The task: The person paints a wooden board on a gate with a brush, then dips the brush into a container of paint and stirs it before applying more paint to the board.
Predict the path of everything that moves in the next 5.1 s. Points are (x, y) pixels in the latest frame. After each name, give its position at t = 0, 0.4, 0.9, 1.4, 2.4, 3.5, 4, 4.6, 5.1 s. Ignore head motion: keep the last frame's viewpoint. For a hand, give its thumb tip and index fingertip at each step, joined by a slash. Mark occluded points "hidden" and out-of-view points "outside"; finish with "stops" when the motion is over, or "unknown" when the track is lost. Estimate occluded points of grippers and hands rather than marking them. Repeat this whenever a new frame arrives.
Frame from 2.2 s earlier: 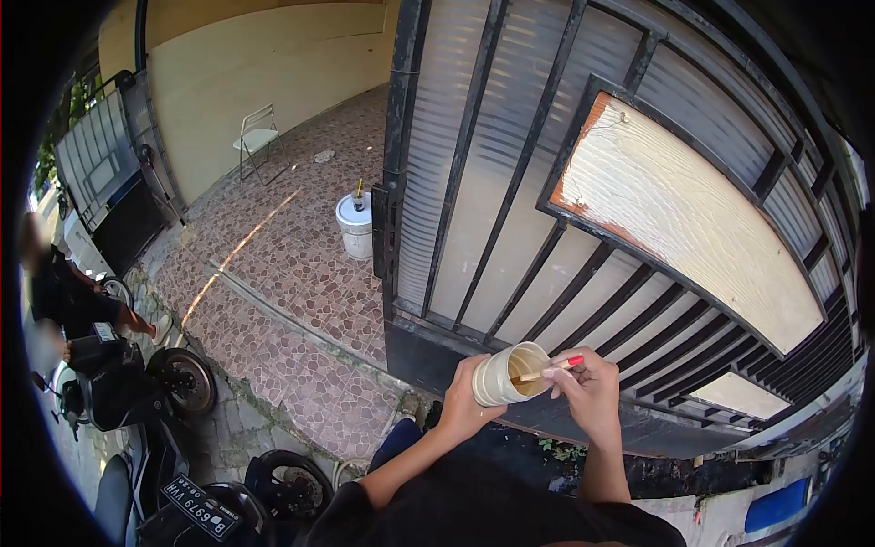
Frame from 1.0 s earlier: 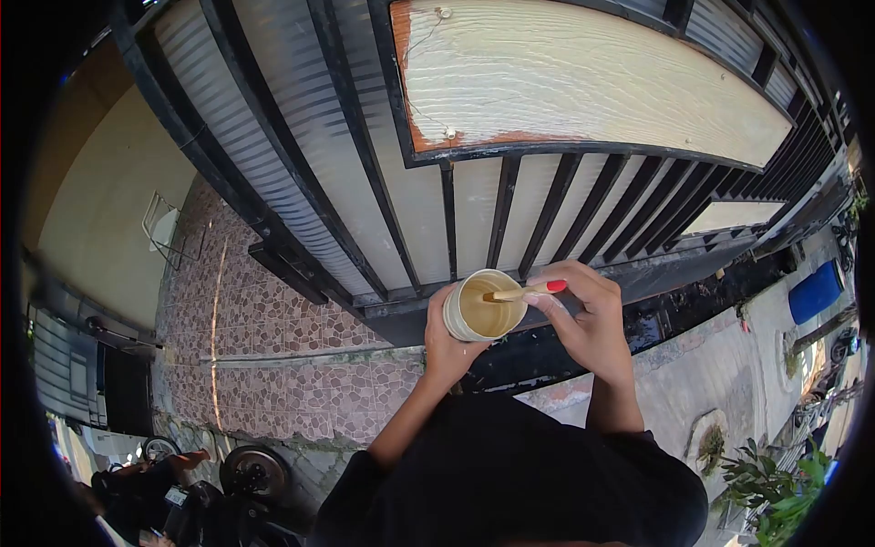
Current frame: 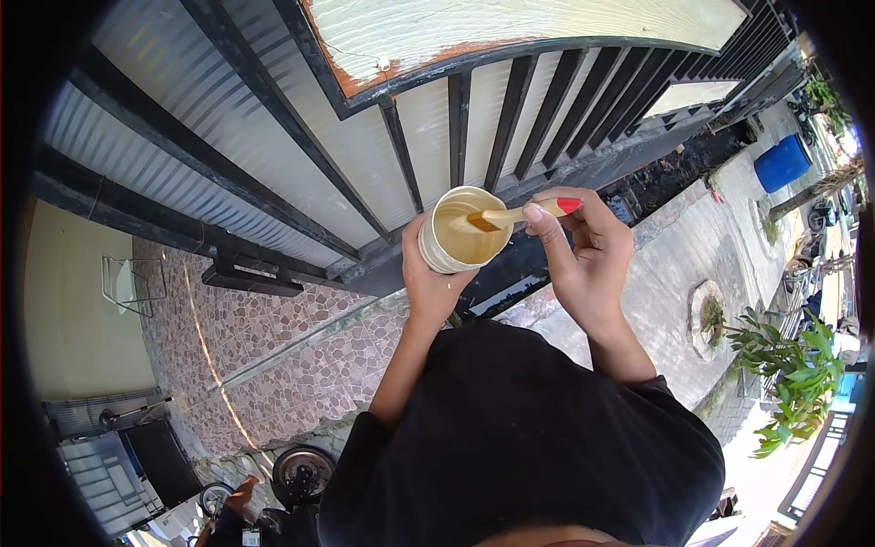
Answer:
cream plastic paint cup: (465, 230) (468, 231) (471, 229) (477, 232) (480, 234) hidden (448, 232) stops
wooden paintbrush with red tip: (514, 215) (493, 227) (494, 225) (497, 224) (547, 195) (474, 78) (468, 80) (493, 73) (521, 68)
left hand: (484, 257)/(431, 214) (482, 258)/(433, 214) (479, 264)/(435, 216) (485, 266)/(441, 216) (486, 269)/(447, 223) unknown
right hand: (527, 213)/(535, 201) (507, 248)/(508, 229) (509, 246)/(511, 224) (507, 239)/(516, 223) (588, 182)/(561, 192) (473, 79)/(482, 72) (468, 80)/(478, 72) (491, 73)/(503, 67) (515, 68)/(525, 63)

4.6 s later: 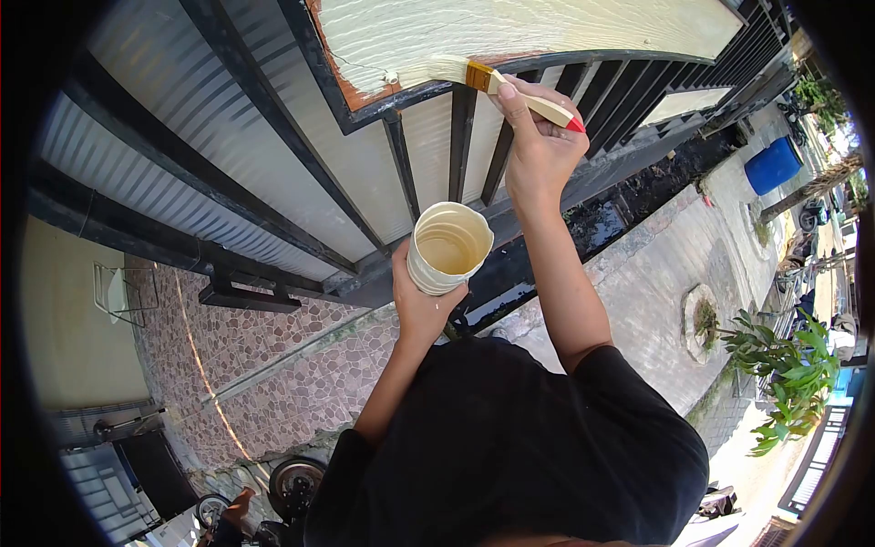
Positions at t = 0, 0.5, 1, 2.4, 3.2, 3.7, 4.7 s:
wooden paintbrush with red tip: (503, 89) (530, 84) (602, 97) (540, 91) (563, 94) (564, 92) (591, 72)
right hand: (502, 89)/(512, 83) (525, 84)/(534, 79) (605, 83)/(603, 100) (537, 73)/(544, 96) (547, 77)/(555, 100) (555, 74)/(560, 99) (582, 64)/(591, 72)

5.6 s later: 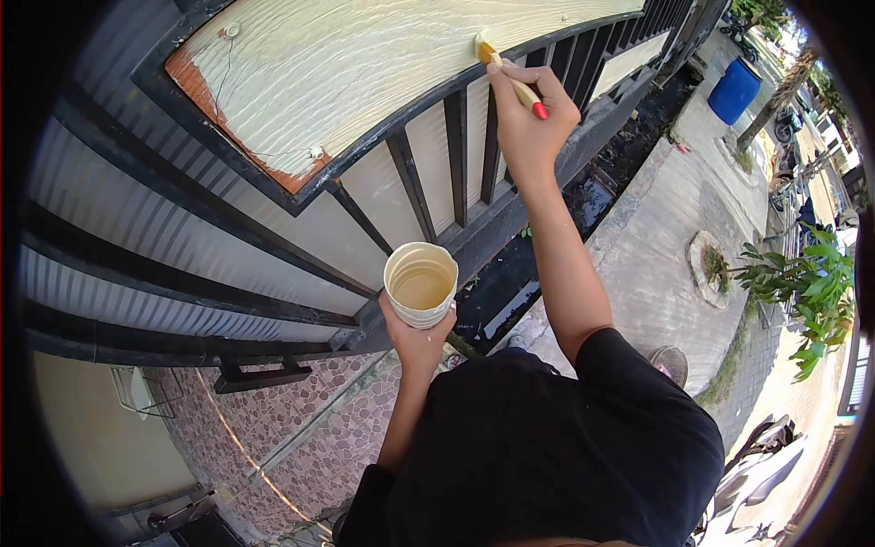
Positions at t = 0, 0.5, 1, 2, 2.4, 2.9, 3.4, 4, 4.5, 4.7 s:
wooden paintbrush with red tip: (509, 74) (412, 142) (440, 125) (389, 135) (515, 61) (476, 64) (413, 123) (438, 122) (419, 140) (406, 150)
right hand: (498, 69)/(506, 70) (405, 149)/(418, 144) (431, 119)/(443, 121) (377, 138)/(393, 135) (494, 59)/(503, 63) (460, 60)/(473, 68) (399, 119)/(415, 121) (426, 114)/(439, 117) (398, 143)/(409, 147) (397, 148)/(410, 149)

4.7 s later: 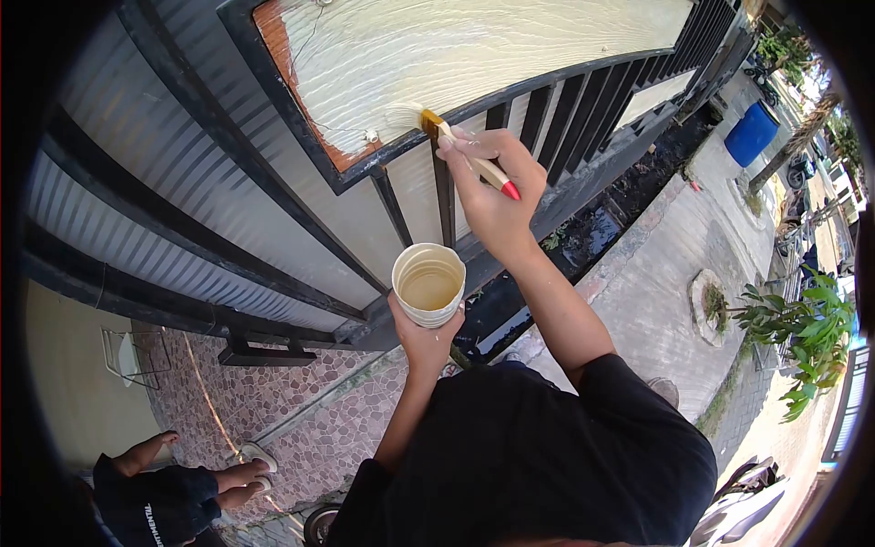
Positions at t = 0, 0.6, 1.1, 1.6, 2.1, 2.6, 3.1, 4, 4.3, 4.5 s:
wooden paintbrush with red tip: (461, 148) (474, 157) (484, 88) (560, 55) (450, 100) (482, 64) (600, 49) (445, 155) (600, 86) (504, 101)
right hand: (452, 144)/(464, 147) (459, 157)/(472, 163) (477, 83)/(490, 87) (553, 45)/(557, 53) (441, 94)/(454, 96) (478, 59)/(490, 62) (576, 41)/(580, 46) (448, 146)/(460, 151) (583, 74)/(584, 81) (497, 96)/(505, 100)

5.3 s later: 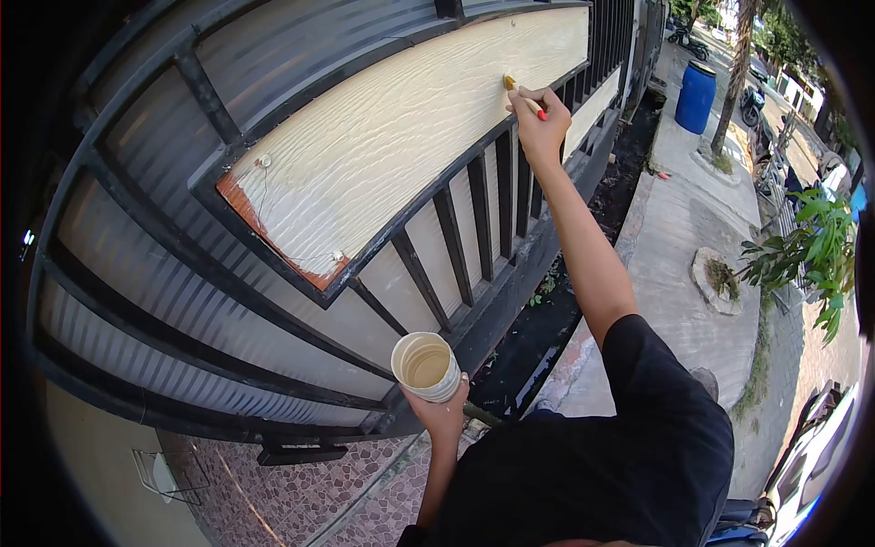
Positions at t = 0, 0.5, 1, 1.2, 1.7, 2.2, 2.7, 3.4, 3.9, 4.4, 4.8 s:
cream plastic paint cup: (427, 366) (435, 364) (438, 363) (439, 362) (445, 359) (442, 364) (438, 370) (439, 371) (441, 375) (447, 373) (456, 368)
wooden paintbrush with red tip: (524, 96) (523, 95) (562, 72) (519, 101) (516, 99) (485, 102) (541, 60) (523, 86) (543, 61) (556, 76) (544, 76)
left hand: (461, 377)/(415, 364) (472, 374)/(421, 358) (475, 374)/(425, 359) (474, 371)/(424, 357) (480, 370)/(431, 354) unknown
right hand: (515, 91)/(521, 94) (516, 89)/(520, 92) (557, 64)/(561, 73) (517, 87)/(521, 100) (514, 84)/(519, 97) (485, 80)/(488, 97) (540, 53)/(543, 62) (522, 73)/(527, 83) (540, 53)/(543, 61) (553, 68)/(555, 77) (539, 64)/(544, 75)

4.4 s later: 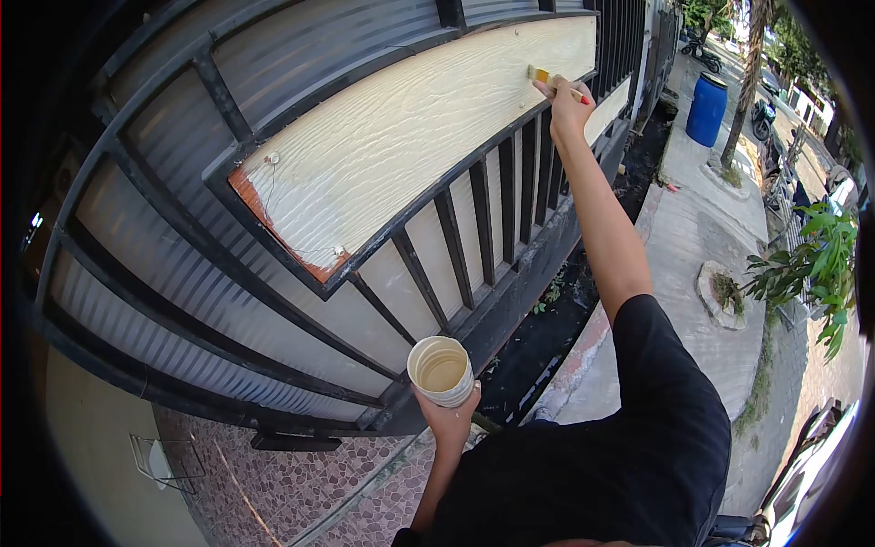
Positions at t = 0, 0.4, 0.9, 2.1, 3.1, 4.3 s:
cream plastic paint cup: (442, 371) (450, 367) (452, 369) (507, 373) (524, 369) (552, 354)
wooden paintbrush with red tip: (558, 85) (544, 84) (477, 126) (472, 127) (525, 95) (593, 328)
left hand: (475, 384)/(429, 366) (484, 383)/(439, 364) (487, 383)/(442, 367) (544, 369)/(510, 367) (560, 362)/(531, 361) (562, 352)/(519, 345)
right hand: (555, 77)/(557, 86) (539, 73)/(544, 84) (478, 109)/(484, 124) (475, 99)/(485, 112) (520, 88)/(526, 97) (602, 330)/(594, 315)

